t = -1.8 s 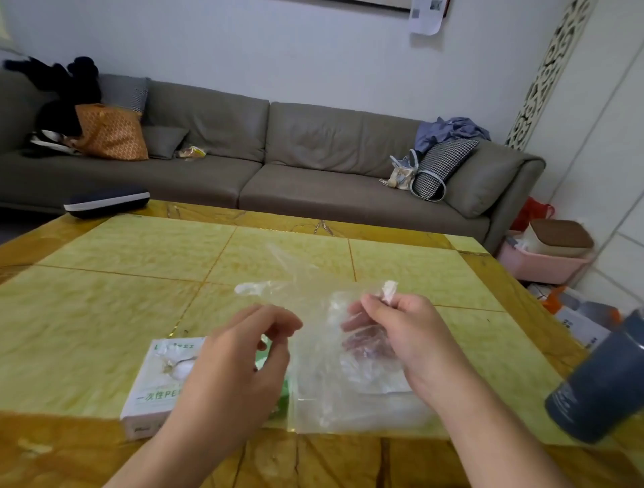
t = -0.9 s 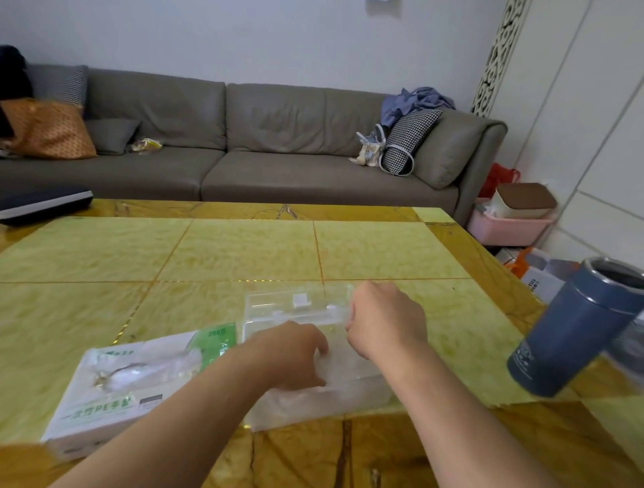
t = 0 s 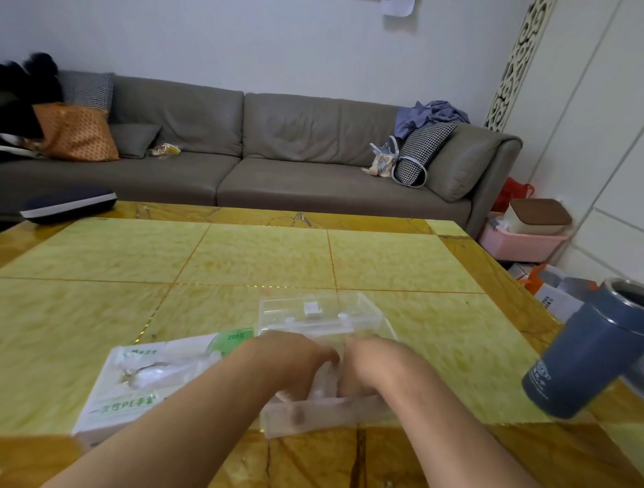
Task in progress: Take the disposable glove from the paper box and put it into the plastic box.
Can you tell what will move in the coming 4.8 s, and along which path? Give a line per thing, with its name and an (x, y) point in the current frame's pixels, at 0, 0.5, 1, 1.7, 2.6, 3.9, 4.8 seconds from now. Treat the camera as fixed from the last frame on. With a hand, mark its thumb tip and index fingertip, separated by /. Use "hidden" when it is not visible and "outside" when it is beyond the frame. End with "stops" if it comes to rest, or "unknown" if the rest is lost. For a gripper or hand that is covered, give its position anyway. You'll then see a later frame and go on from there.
clear disposable glove: hidden hidden (199, 372) (190, 363) (232, 359) (217, 337) (226, 365)
left hand: (298, 405)/(337, 357) (186, 324)/(185, 334) (187, 350)/(176, 370) (184, 327)/(184, 334) (209, 316)/(205, 321) (166, 304)/(187, 313) (205, 315)/(189, 355)
right hand: (347, 391)/(353, 365) (354, 342)/(340, 344) (216, 403)/(199, 378) (222, 402)/(206, 383) (229, 299)/(235, 319) (254, 329)/(254, 330) (259, 319)/(272, 289)

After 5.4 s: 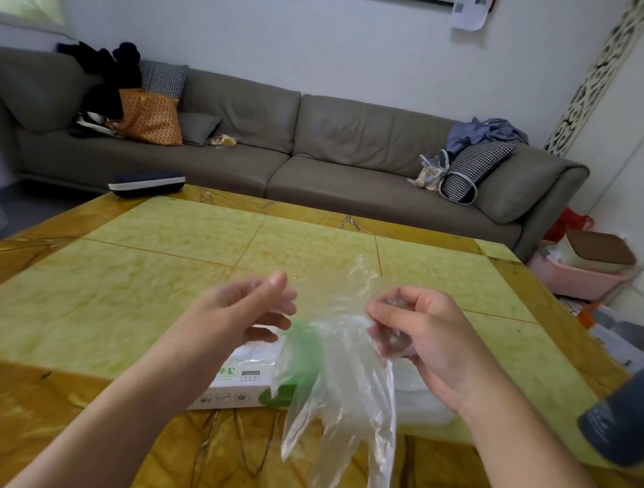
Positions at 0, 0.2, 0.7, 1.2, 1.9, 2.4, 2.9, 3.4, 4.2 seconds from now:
clear disposable glove: (340, 362) (337, 357) (362, 359) (402, 373) (413, 373) (394, 385) (391, 392) hidden hidden
left hand: (281, 282)/(296, 303) (282, 298)/(292, 307) (323, 338)/(320, 335) (405, 333)/(410, 327) (387, 387)/(387, 363) (375, 373)/(386, 363) (374, 372)/(370, 368) (297, 320)/(300, 329) (276, 315)/(275, 325)
right hand: (371, 313)/(371, 315) (372, 317)/(372, 321) (398, 303)/(397, 313) (441, 341)/(427, 351) (455, 336)/(454, 334) (406, 366)/(405, 378) (416, 375)/(407, 372) (405, 334)/(386, 333) (302, 387)/(283, 381)

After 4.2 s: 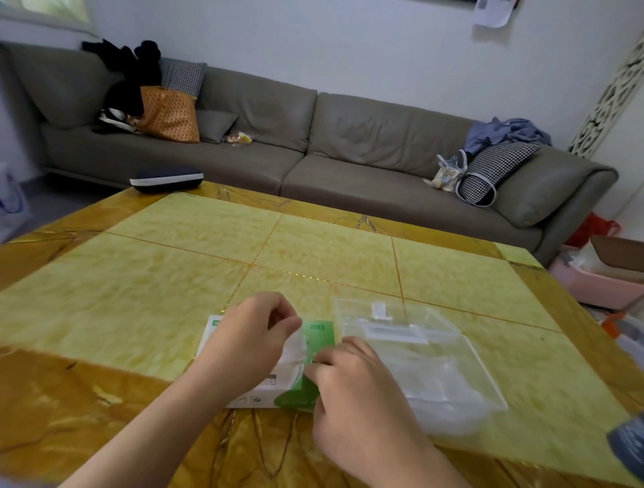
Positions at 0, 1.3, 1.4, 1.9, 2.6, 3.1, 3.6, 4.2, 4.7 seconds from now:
clear disposable glove: (290, 347) (358, 377) (357, 374) (349, 358) (394, 354) (429, 372) (431, 382) (405, 389) hidden
left hand: (296, 314)/(296, 325) (357, 300)/(356, 327) (351, 330)/(349, 337) (308, 304)/(322, 320) (385, 328)/(399, 299) (429, 390)/(417, 363) (408, 399)/(403, 372) (381, 411)/(400, 365) (381, 348)/(399, 349)
right hand: (323, 390)/(303, 382) (367, 310)/(374, 331) (361, 314)/(370, 333) (386, 322)/(391, 326) (442, 316)/(442, 335) (445, 336)/(447, 350) (461, 330)/(456, 334) (431, 384)/(423, 384) (440, 371)/(431, 371)

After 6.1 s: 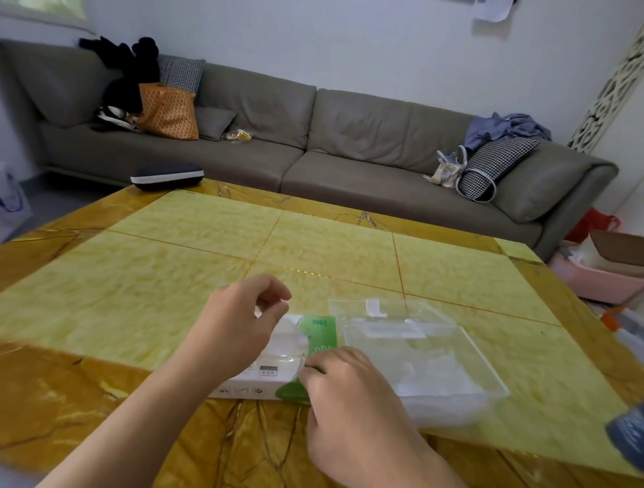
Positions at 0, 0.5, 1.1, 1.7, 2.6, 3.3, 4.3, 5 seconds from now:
clear disposable glove: (283, 337) (286, 330) (293, 289) (346, 337) (314, 298) (417, 344) (437, 370) (416, 394)
left hand: (286, 304)/(289, 299) (280, 302)/(288, 313) (265, 259)/(278, 280) (308, 290)/(346, 326) (292, 260)/(306, 269) (371, 320)/(393, 314) (393, 382)/(405, 364) (404, 380)/(403, 388)
right hand: (316, 397)/(297, 368) (311, 400)/(291, 360) (302, 405)/(287, 356) (381, 299)/(379, 297) (437, 289)/(420, 287) (468, 309)/(457, 319) (488, 342)/(484, 335) (425, 393)/(422, 380)

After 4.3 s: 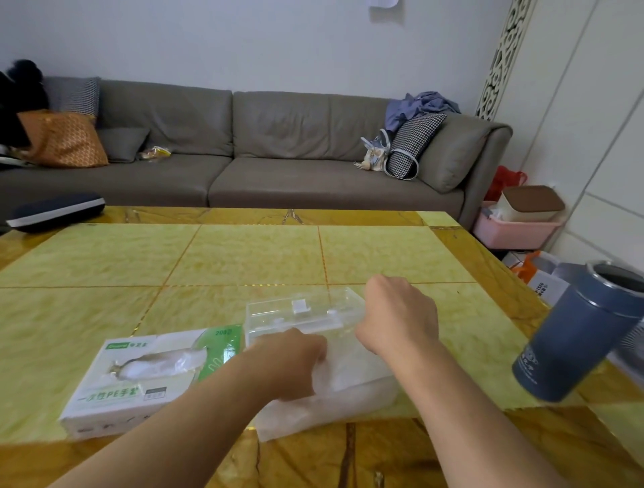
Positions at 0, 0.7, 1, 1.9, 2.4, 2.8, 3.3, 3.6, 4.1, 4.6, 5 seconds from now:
clear disposable glove: (344, 357) (331, 386) (325, 384) hidden hidden hidden hidden hidden hidden hidden hidden
left hand: (306, 380)/(321, 358) (313, 376)/(317, 383) (299, 389)/(302, 392) (308, 360)/(302, 360) (167, 345)/(136, 377) (181, 349)/(152, 367) (177, 338)/(162, 359) (170, 353)/(158, 365) (173, 336)/(163, 338) (164, 338)/(168, 337) (153, 330)/(167, 322)
right hand: (385, 318)/(377, 313) (338, 382)/(340, 369) (341, 371)/(340, 369) (329, 377)/(329, 375) (251, 363)/(215, 327) (208, 477)/(204, 434) (208, 423)/(181, 372) (187, 399)/(163, 355) (212, 425)/(173, 380) (213, 425)/(170, 379) (211, 426)/(171, 375)

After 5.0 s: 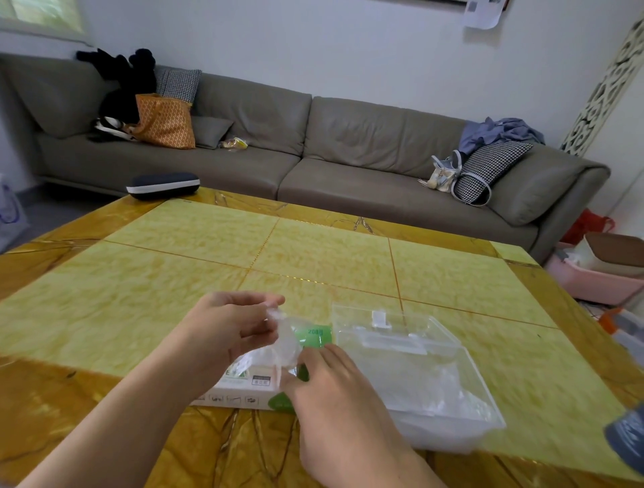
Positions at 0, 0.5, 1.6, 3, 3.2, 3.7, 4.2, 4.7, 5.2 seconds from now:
clear disposable glove: (282, 340) (275, 333) (269, 303) (310, 278) (324, 291) (320, 324) (324, 321) (388, 319) (424, 368)
left hand: (270, 310)/(282, 306) (263, 314)/(267, 336) (261, 265)/(275, 308) (270, 345)/(286, 361) (244, 315)/(267, 325) (299, 313)/(307, 318) (297, 306)/(310, 306) (302, 315)/(332, 299) (402, 357)/(417, 354)
right hand: (312, 410)/(280, 354) (306, 404)/(278, 352) (293, 402)/(285, 374) (347, 268)/(331, 277) (367, 278)/(352, 276) (361, 288)/(333, 307) (368, 308)/(369, 315) (435, 308)/(436, 312) (441, 357)/(449, 360)

